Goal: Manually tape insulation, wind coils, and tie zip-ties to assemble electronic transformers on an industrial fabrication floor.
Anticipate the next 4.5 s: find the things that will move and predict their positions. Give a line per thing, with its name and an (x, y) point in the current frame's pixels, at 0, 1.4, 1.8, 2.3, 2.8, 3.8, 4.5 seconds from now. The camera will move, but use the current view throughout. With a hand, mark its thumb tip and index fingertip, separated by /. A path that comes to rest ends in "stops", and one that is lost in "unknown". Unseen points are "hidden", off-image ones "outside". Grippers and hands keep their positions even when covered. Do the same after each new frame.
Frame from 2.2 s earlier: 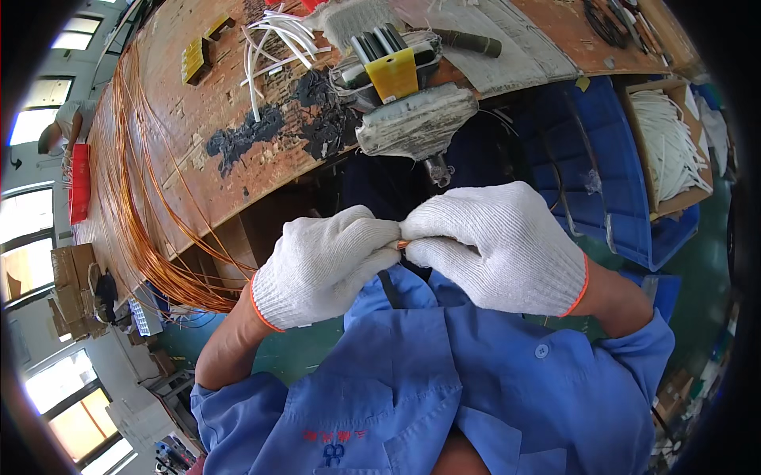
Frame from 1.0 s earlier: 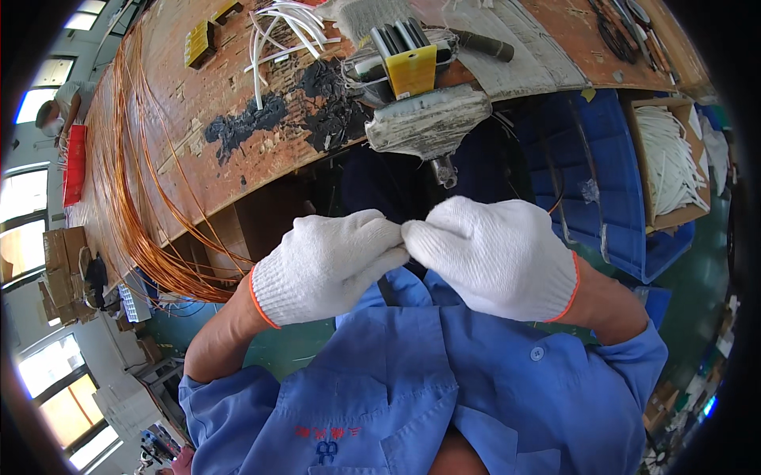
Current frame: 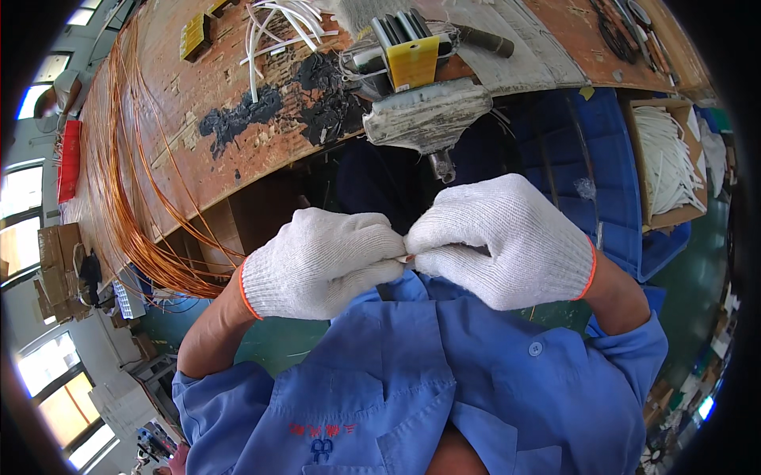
copper wire strand bundle: (404, 258) (470, 245) (489, 254) (484, 278) (397, 8) (479, 75) (468, 84)
white insulating sleeve: hidden (312, 192) (345, 190) (348, 194) (353, 35) (423, 185) (424, 183)
left hand: (390, 277)/(390, 262) (411, 246)/(402, 241) (445, 252)/(437, 240) (447, 260)/(437, 246) (322, 73)/(328, 40) (402, 133)/(393, 96) (405, 122)/(392, 78)
right hand: (425, 260)/(420, 255) (496, 253)/(484, 242) (505, 252)/(495, 247) (504, 262)/(485, 248) outside outside outside

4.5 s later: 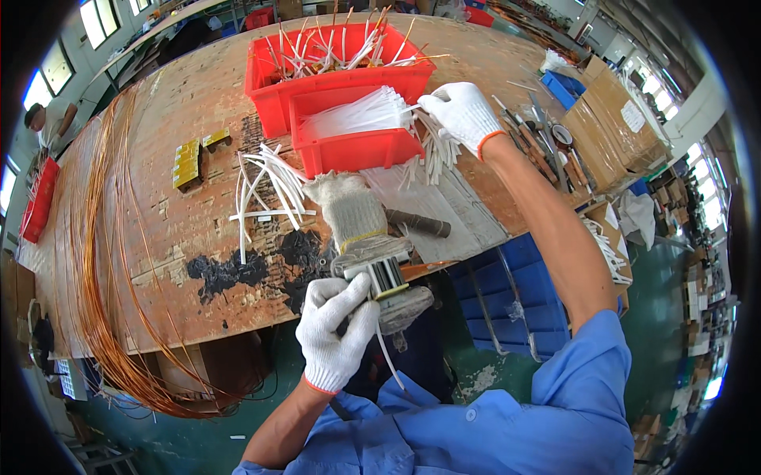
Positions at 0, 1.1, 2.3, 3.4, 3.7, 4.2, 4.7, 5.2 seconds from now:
copper wire strand bundle: (416, 280) (427, 264) (423, 263) (423, 295) (465, 271) (388, 295) (407, 293) (383, 286)
white insulating sleeve: (385, 353) (387, 355) (396, 358) (402, 359) (397, 365) (387, 375) (382, 343) (376, 307)
translucent zip tie: (404, 109) (392, 91) (402, 360) stops
left hand: (370, 308)/(364, 278) (368, 302)/(361, 275) (379, 293)/(362, 268) (386, 301)/(365, 271) (385, 300)/(358, 275) (375, 305)/(364, 269) (413, 314)/(373, 267) (408, 294)/(366, 270)
right hand: (422, 101)/(430, 111) (450, 82)/(446, 84) (440, 281)/(431, 254) (440, 324)/(454, 321) (348, 354)/(358, 341) (410, 280)/(403, 269) (452, 350)/(457, 340) (398, 256)/(419, 257)

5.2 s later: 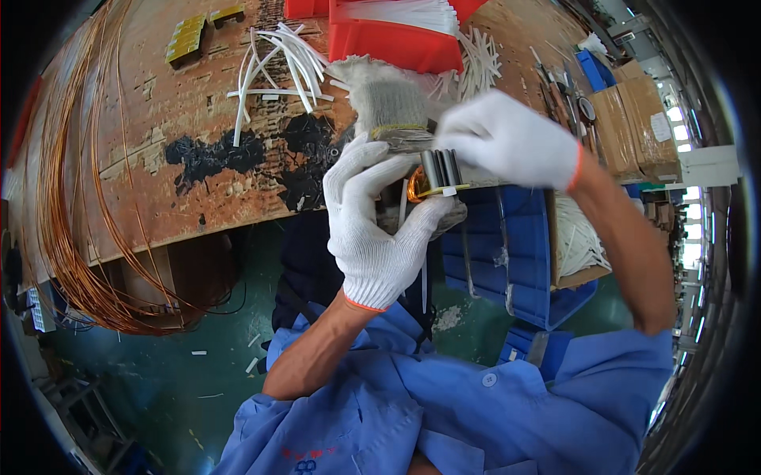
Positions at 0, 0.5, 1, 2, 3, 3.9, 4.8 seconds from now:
copper wire strand bundle: (415, 188) (411, 192) (421, 195) (411, 187) (416, 188) (430, 191) (411, 173)
white insulating sleeve: (402, 211) (404, 209) (402, 210) (398, 212) (400, 214) (403, 295) hidden
left hand: (440, 204)/(402, 164) (440, 201)/(401, 162) (454, 213)/(420, 160) (441, 195)/(417, 164) (452, 203)/(424, 160) (458, 210)/(430, 158) (436, 214)/(415, 171)
right hand: (442, 157)/(462, 165) (402, 175)/(399, 159) (432, 267)/(436, 235) (428, 134)/(456, 149) (475, 211)/(482, 212) (469, 284)/(471, 268) (377, 251)/(376, 234)

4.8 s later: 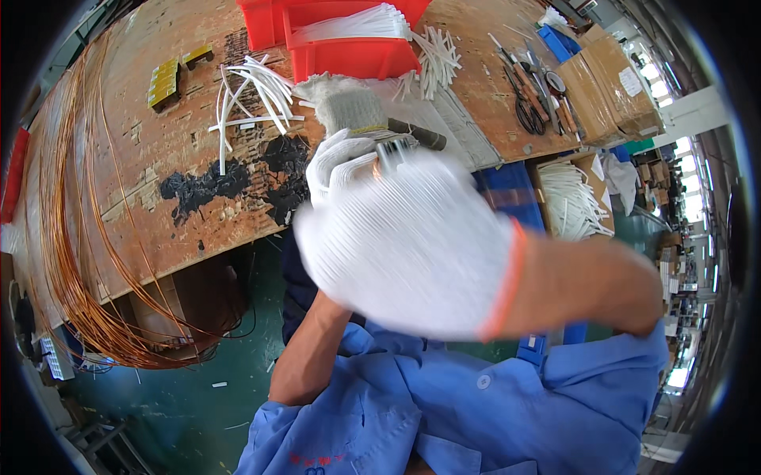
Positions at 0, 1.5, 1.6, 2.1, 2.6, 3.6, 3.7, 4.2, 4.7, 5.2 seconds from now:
copper wire strand bundle: (378, 171) (395, 181) (393, 180) (394, 180) (398, 179) (379, 173) (378, 243) (388, 179) (382, 182) (398, 180)
white insulating sleeve: hidden (403, 263) (400, 265) (403, 266) (391, 278) (396, 275) (397, 274) (387, 269) (391, 266) (393, 274)
left hand: (413, 206)/(384, 170) (417, 189)/(365, 164) (413, 192)/(362, 164) (412, 189)/(359, 166) (403, 193)/(368, 160) (398, 209)/(364, 178) (407, 213)/(368, 182) (399, 194)/(370, 158) (395, 192)/(343, 156) (417, 204)/(380, 150)
right hand: (354, 241)/(352, 228) (376, 125)/(387, 124) (429, 174)/(437, 180) (347, 143)/(381, 136) (451, 219)/(450, 214) (324, 270)/(321, 245) (303, 203)/(308, 188) (431, 256)/(437, 253) (341, 155)/(356, 142) (442, 278)/(446, 262)

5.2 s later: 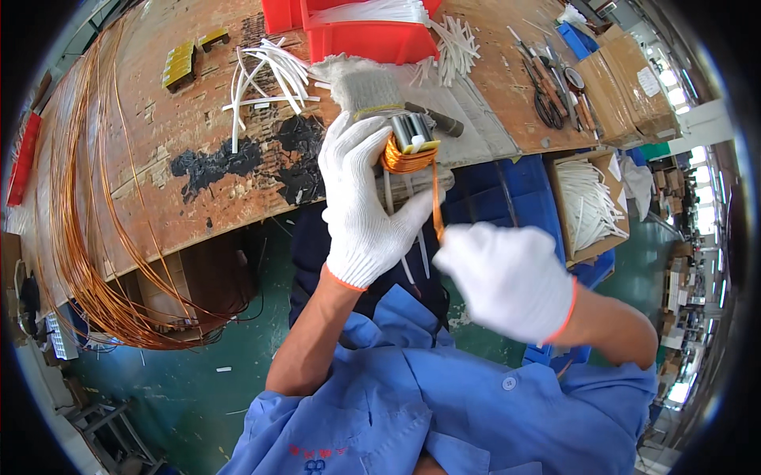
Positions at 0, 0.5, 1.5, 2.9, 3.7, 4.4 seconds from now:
copper wire strand bundle: (408, 159) (404, 159) (409, 158) (406, 164) (380, 172) (377, 181)
white insulating sleeve: (402, 259) (401, 260) (397, 263) (396, 265) (395, 195) (395, 195)
left hand: (428, 185)/(388, 126) (424, 175)/(382, 128) (427, 174)/(386, 126) (434, 172)/(397, 128) (426, 298)/(463, 283) (460, 286)/(472, 283)
right hand: (453, 264)/(457, 247) (418, 122)/(463, 131) (444, 143)/(450, 141) (410, 111)/(405, 118) (460, 331)/(444, 329) (461, 51)/(464, 45)

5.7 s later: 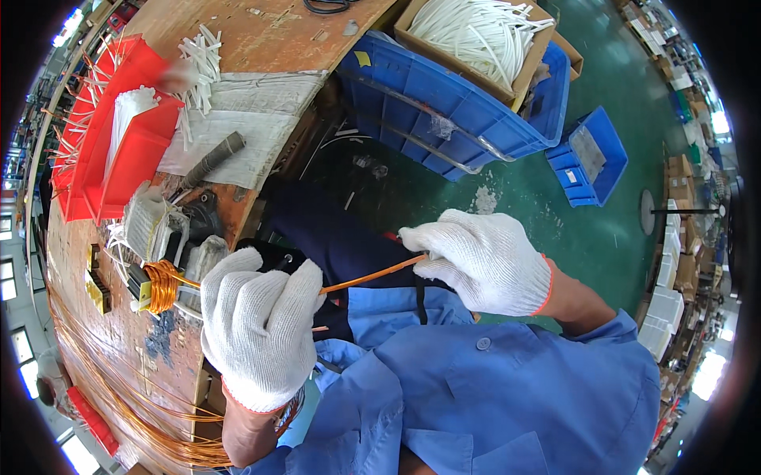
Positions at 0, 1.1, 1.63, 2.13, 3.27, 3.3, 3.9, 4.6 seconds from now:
copper wire strand bundle: (163, 286) (162, 286) (163, 286) (167, 284) (155, 275) (150, 310) (166, 292) (175, 280)
white insulating sleeve: hidden hidden (406, 260) hidden (283, 290) (282, 298) (224, 314) (186, 274)
left hand: (307, 307)/(314, 268) (310, 303)/(320, 270) (310, 305)/(317, 269) (276, 292)/(285, 268) (178, 290)/(171, 262) (177, 296)/(168, 269) (180, 279)/(208, 271) (178, 302)/(166, 297)
right hand: (414, 275)/(410, 242) (381, 288)/(368, 259) (401, 273)/(397, 257) (349, 291)/(359, 294) (415, 318)/(414, 326) (420, 328)/(419, 337) (396, 377)/(412, 385) (290, 362)/(275, 322)

